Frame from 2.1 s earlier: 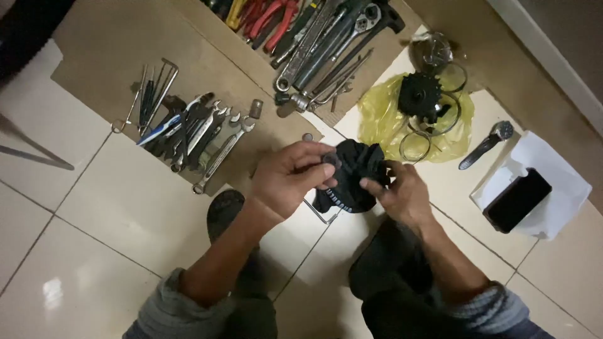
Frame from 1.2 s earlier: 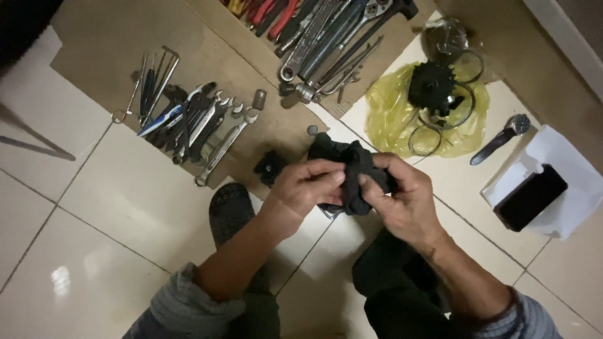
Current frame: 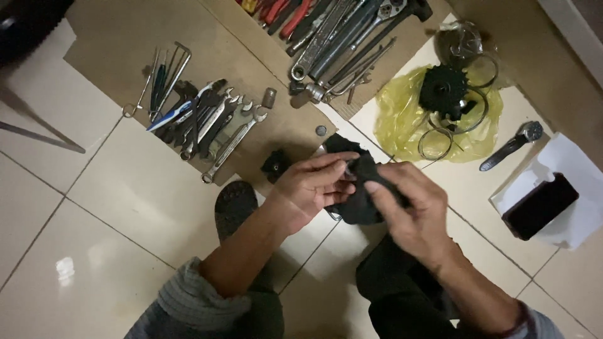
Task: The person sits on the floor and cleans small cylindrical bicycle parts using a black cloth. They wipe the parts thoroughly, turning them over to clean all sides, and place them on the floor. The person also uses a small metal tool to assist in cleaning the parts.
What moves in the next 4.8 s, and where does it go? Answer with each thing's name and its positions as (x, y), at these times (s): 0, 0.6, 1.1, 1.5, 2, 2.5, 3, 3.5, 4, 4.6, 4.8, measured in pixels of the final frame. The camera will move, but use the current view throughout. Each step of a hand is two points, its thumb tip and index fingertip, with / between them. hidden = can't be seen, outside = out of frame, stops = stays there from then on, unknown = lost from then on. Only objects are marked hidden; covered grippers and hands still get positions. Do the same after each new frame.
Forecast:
left hand: (342, 166)/(352, 155) (343, 165)/(349, 150) (344, 169)/(351, 152) (348, 174)/(350, 157) (352, 176)/(353, 161) (349, 174)/(352, 159) (348, 174)/(351, 157) (351, 169)/(361, 157) (344, 164)/(352, 149) (345, 180)/(342, 156) (354, 187)/(345, 165)
right hand: (367, 185)/(370, 174) (361, 192)/(361, 185) (372, 180)/(373, 167) (357, 174)/(362, 166) (366, 174)/(366, 169) (358, 175)/(359, 174) (358, 174)/(357, 171) (385, 163)/(385, 157) (389, 163)/(389, 151) (364, 202)/(361, 177) (372, 194)/(376, 186)

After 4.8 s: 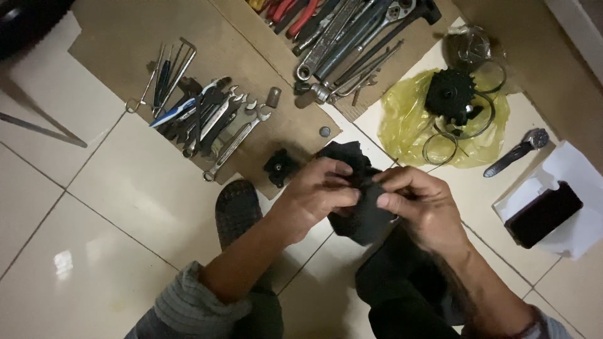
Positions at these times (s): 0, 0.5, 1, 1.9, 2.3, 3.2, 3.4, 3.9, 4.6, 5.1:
black cloth: (360, 200) (369, 205) (379, 197) (373, 200) (370, 196) (376, 201) (372, 203) (373, 203) (343, 207) (343, 207)
small round metal part with center hole: hidden hidden hidden hidden hidden hidden hidden hidden (329, 193) (315, 149)
left hand: (358, 191)/(349, 168) (368, 203)/(358, 179) (361, 183)/(358, 159) (366, 186)/(366, 170) (362, 189)/(367, 177) (373, 185)/(376, 176) (366, 184)/(369, 176) (370, 190)/(365, 180) (329, 191)/(326, 198) (320, 192)/(314, 194)
right hand: (376, 198)/(380, 190) (380, 190)/(378, 185) (395, 185)/(400, 170) (379, 183)/(381, 179) (369, 186)/(373, 183) (378, 178)/(377, 177) (377, 184)/(378, 180) (378, 189)/(379, 185) (327, 201)/(326, 188) (315, 151)/(314, 141)

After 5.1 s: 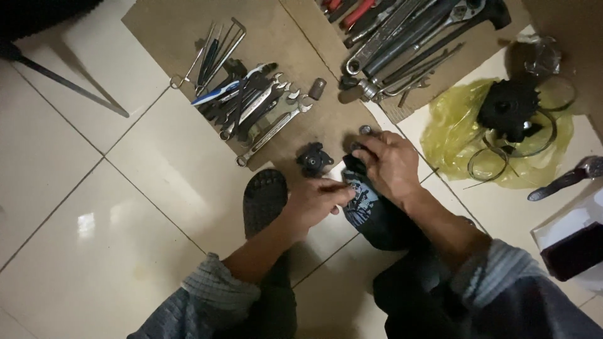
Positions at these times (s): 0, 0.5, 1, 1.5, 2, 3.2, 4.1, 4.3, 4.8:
black cloth: (377, 211) (377, 211) (377, 211) (377, 211) (377, 211) (385, 212) (389, 207) (391, 192) (407, 165)
short silver metal cylinder: (365, 130) (366, 131) (368, 133) (409, 159) (418, 166) (406, 167) hidden hidden (405, 176)
left hand: (356, 192)/(348, 194) (357, 203)/(351, 193) (351, 176)/(348, 178) (397, 163)/(394, 153) (404, 166)/(404, 157) (407, 174)/(410, 146) (399, 204)/(406, 186) (402, 199)/(404, 184) (399, 172)/(410, 161)
right hand: (354, 149)/(354, 139) (358, 143)/(360, 124) (365, 138)/(367, 124) (420, 170)/(410, 146) (430, 176)/(418, 153) (406, 214)/(407, 191) (423, 180)/(428, 175) (418, 191)/(426, 187) (442, 189)/(450, 177)

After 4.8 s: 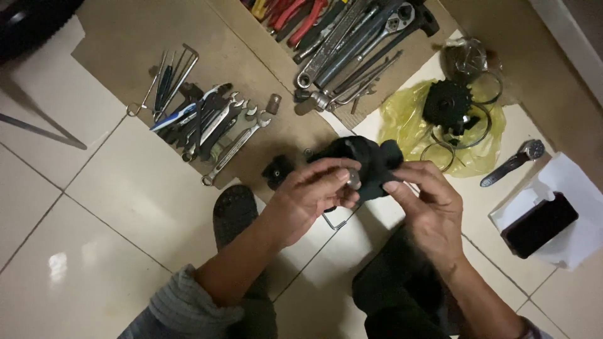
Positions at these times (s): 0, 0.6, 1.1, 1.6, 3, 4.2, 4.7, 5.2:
black cloth: (366, 167) (364, 173) (358, 193) (357, 216) stops
short silver metal cylinder: (352, 178) (347, 177) (356, 191) (373, 180) hidden hidden hidden hidden
left hand: (345, 174)/(356, 164) (342, 170)/(349, 176) (353, 188)/(359, 184) (368, 190)/(373, 163) unknown
right hand: (387, 186)/(392, 174) (389, 192)/(393, 188) (381, 188)/(387, 184) (373, 192)/(386, 168) unknown

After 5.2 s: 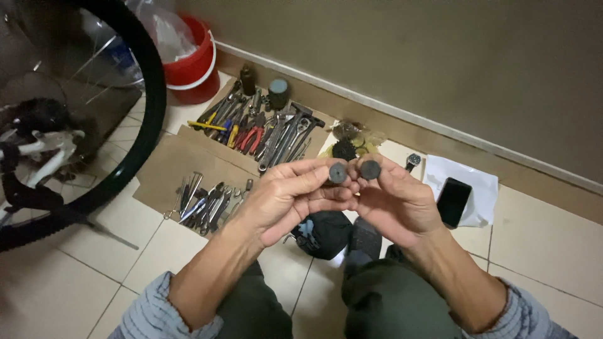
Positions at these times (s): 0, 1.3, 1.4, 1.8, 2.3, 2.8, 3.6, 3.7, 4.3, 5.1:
black cloth: (323, 234) (323, 234) (323, 234) (323, 234) (324, 236) (323, 234) (326, 199) (326, 196) (324, 191) (338, 196)
short silver metal cylinder: (337, 173) (264, 167) (266, 168) (265, 178) (265, 181) (299, 177) hidden hidden hidden (317, 188)
small dark gray disc: (370, 169) (301, 180) (303, 180) (301, 187) (291, 189) stops
left hand: (327, 170)/(347, 163) (255, 169)/(263, 161) (256, 170)/(265, 161) (256, 179)/(264, 171) (257, 181)/(267, 176) (290, 178)/(297, 172) (316, 187)/(320, 184) (316, 186)/(320, 185) (315, 191)/(323, 195) (310, 184)/(322, 186)
right hand: (380, 170)/(358, 163) (307, 179)/(303, 179) (308, 182)/(305, 181) (304, 189)/(302, 182) (322, 224)/(321, 216) (324, 211)/(320, 207) (327, 185)/(329, 183) (321, 190)/(321, 186) (312, 188)/(313, 183) (337, 174)/(337, 174)

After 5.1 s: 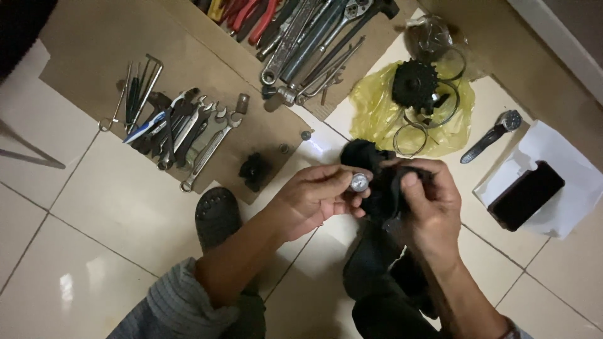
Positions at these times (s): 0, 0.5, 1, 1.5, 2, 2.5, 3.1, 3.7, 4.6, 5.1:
black cloth: (382, 185) (370, 177) (382, 173) (394, 177) (396, 177) (395, 175) (357, 187) (374, 189) (377, 196) (369, 190)
short silver metal cylinder: (359, 183) (357, 183) (356, 184) (354, 184) (361, 201) (355, 192) (360, 186) (364, 180) hidden hidden
left hand: (349, 173)/(367, 178) (355, 179)/(362, 192) (355, 187)/(365, 175) (346, 181)/(363, 172) (352, 199)/(375, 186) (347, 191)/(368, 180) (354, 205)/(362, 205) (352, 180)/(369, 165) (359, 193)/(368, 188) (358, 198)/(367, 192)
right hand: (405, 171)/(402, 166) (370, 187)/(366, 182) (363, 190)/(363, 176) (399, 174)/(396, 161) (406, 167)/(412, 156) (408, 171)/(401, 159) (377, 215)/(361, 201) (403, 184)/(408, 173) (374, 196)/(369, 192) (368, 201)/(364, 197)

